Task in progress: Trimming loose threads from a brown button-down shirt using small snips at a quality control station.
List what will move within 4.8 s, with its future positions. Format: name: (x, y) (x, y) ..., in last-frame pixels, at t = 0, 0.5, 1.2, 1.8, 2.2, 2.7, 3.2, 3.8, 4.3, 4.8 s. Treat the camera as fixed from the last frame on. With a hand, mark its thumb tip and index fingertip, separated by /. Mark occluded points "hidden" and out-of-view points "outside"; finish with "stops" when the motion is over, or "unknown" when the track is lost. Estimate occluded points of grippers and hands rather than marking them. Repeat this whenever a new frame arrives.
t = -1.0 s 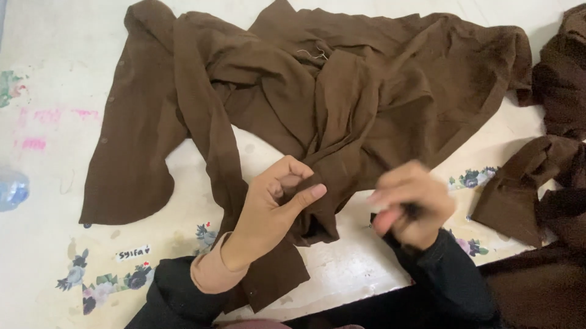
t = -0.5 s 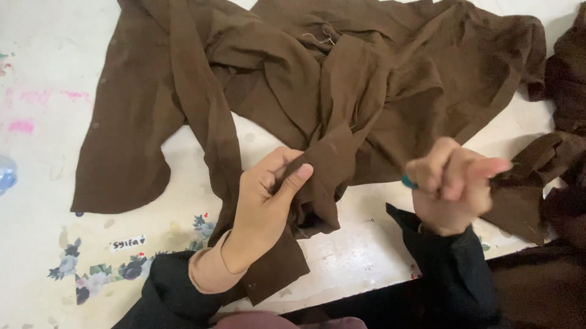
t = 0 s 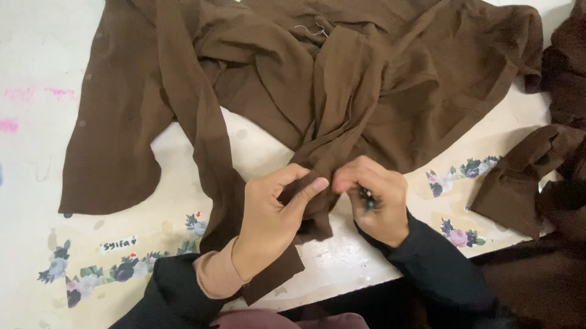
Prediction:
brown button-down shirt: (295, 93) (295, 92) (296, 93) (297, 92) (299, 91) (302, 90) (300, 90) (302, 90) (297, 87) (291, 106)
teal-handled thread snips: (368, 199) (357, 201) (371, 193) (394, 177) (376, 174) (393, 178) (409, 182) (417, 157) (406, 158) (433, 139)
left hand: (323, 174)/(319, 190) (319, 177)/(316, 196) (323, 174)/(320, 185) (330, 186)/(330, 194) (323, 183)/(325, 194) (327, 185)/(332, 189) (320, 177)/(323, 191) (276, 143)/(268, 132) (304, 155)/(324, 164) (329, 214)/(333, 178)
right hand: (336, 180)/(336, 192) (326, 175)/(324, 180) (321, 178)/(323, 175) (381, 159)/(375, 175) (361, 184)/(364, 162) (351, 189)/(354, 180) (380, 170)/(371, 187) (394, 140)/(395, 158) (406, 128)/(393, 137) (408, 134)/(390, 138)

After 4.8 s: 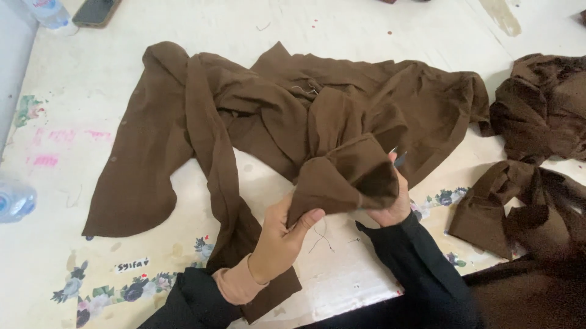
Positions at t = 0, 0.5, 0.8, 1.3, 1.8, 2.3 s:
brown button-down shirt: (291, 135) (302, 136) (305, 140) (297, 130) (278, 100) (274, 85)
teal-handled thread snips: (398, 161) (380, 172) (350, 186) (316, 170) (310, 130) (307, 134)
left hand: (320, 210)/(323, 185) (282, 167)/(278, 160) (296, 174)/(294, 167) (289, 172)/(294, 161) (291, 135)/(286, 130) (283, 125)/(278, 130)
right hand: (380, 158)/(367, 161) (368, 165)/(369, 150) (334, 172)/(338, 170) (307, 166)/(305, 160) (296, 123)/(300, 121) (295, 126)/(290, 123)

